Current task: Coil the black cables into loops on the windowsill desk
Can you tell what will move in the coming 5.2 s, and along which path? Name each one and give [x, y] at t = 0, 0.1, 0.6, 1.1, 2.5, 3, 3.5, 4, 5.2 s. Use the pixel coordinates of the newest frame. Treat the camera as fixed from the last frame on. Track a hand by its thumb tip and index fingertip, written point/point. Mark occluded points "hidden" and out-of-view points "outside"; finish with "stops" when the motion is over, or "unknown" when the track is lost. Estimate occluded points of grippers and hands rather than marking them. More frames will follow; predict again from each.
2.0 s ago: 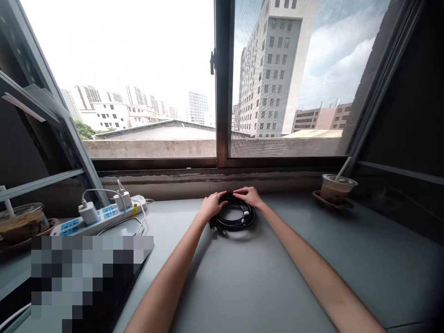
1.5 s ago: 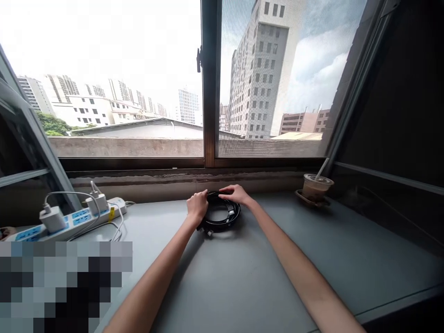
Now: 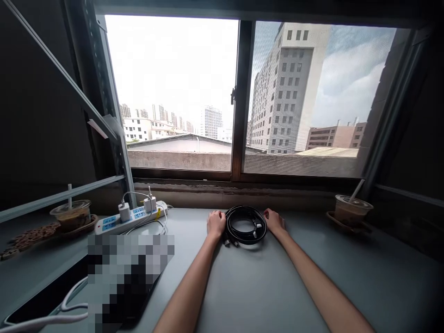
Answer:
left hand: [226, 212]/[223, 213] [225, 212]/[223, 214] [220, 208]/[217, 208] [218, 206]/[222, 216] [222, 209]/[221, 211] [222, 210]/[223, 214] [223, 209]/[222, 213] [222, 209]/[223, 214] [217, 215]/[223, 215]

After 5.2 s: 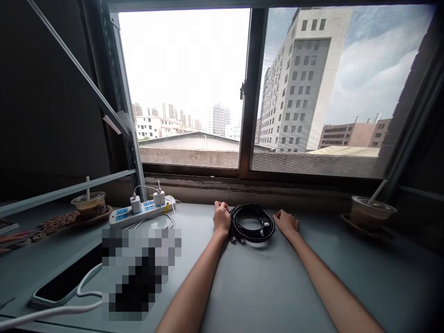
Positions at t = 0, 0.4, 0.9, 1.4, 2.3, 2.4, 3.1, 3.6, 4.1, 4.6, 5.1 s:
left hand: [223, 211]/[229, 211] [222, 211]/[228, 211] [220, 207]/[217, 207] [220, 210]/[225, 215] [228, 209]/[227, 215] [227, 210]/[226, 214] [226, 211]/[223, 211] [222, 213]/[219, 212] [222, 218]/[221, 221] stops

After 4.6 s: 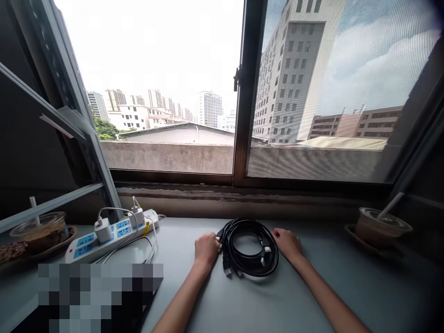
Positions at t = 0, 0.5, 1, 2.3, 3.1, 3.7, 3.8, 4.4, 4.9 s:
bundle of coiled black cables: [249, 248] [249, 248] [249, 248] [249, 247] [208, 243] [185, 245] stops
left hand: [211, 240]/[215, 243] [213, 238]/[218, 242] [210, 235]/[216, 237] [275, 284]/[257, 260] [230, 252]/[221, 254] [210, 251]/[204, 250] [208, 248]/[205, 252] [206, 262]/[203, 251] [197, 212]/[197, 226]

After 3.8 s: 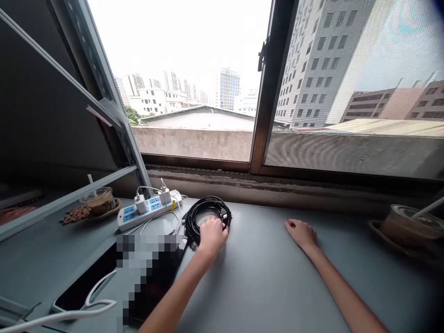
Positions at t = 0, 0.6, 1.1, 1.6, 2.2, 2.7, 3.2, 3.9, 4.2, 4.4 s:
black cable with white-tipped plugs: hidden hidden [207, 196] [226, 182] [237, 209] [245, 173] [255, 180] [248, 183] [246, 189] [249, 195]
left hand: [224, 227]/[221, 229] [222, 238]/[219, 228] [215, 196]/[215, 208] [244, 153]/[242, 158] [242, 162]/[249, 174] [216, 153]/[226, 169] [225, 154]/[233, 178] [248, 167]/[244, 199] [252, 169]/[246, 197] [249, 164]/[244, 197]
right hand: [287, 222]/[291, 233] [287, 222]/[290, 233] [287, 222]/[290, 232] [285, 222]/[287, 233] [291, 198]/[274, 223] [294, 159]/[288, 140] [290, 158]/[282, 155] [256, 170]/[252, 159] [244, 179]/[242, 167] [242, 194]/[241, 172]

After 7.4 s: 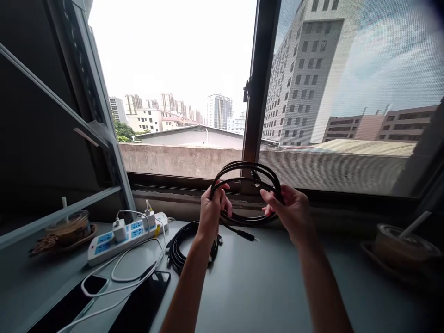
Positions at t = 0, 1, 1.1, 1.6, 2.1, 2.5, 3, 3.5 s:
black cable with white-tipped plugs: [246, 194] [234, 218] [234, 217] [246, 234] [242, 230] [244, 239] [236, 224] [249, 214]
left hand: [225, 181]/[228, 191] [224, 191]/[225, 193] [213, 189]/[218, 193] [243, 201]/[220, 222] [228, 188]/[207, 214] [240, 203]/[214, 222] [228, 192]/[206, 214] [241, 206]/[237, 215]
right hand: [261, 192]/[270, 198] [246, 207]/[246, 209] [245, 209]/[249, 214] [251, 217]/[265, 237] [256, 203]/[252, 200] [259, 204]/[248, 203] [254, 203]/[247, 186] [267, 195]/[262, 194]

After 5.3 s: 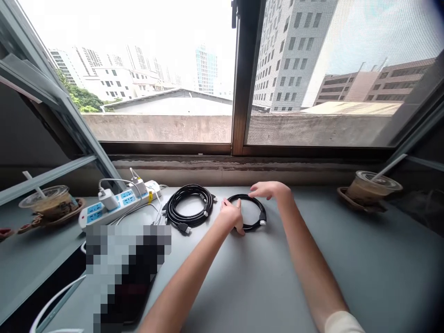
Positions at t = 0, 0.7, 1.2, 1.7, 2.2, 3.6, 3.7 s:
black cable with white-tipped plugs: hidden hidden hidden hidden [178, 173] [201, 166] [204, 167]
left hand: [246, 242]/[239, 199] [230, 184]/[222, 182] [209, 190]/[203, 193] [209, 187]/[203, 193] [178, 158]/[181, 164] [204, 139]/[199, 154] [196, 135]/[195, 150]
right hand: [249, 195]/[250, 193] [303, 129]/[309, 158] [304, 133]/[310, 160] [302, 132]/[310, 159] [288, 134]/[302, 160] [283, 177]/[289, 145] [276, 180]/[283, 149]

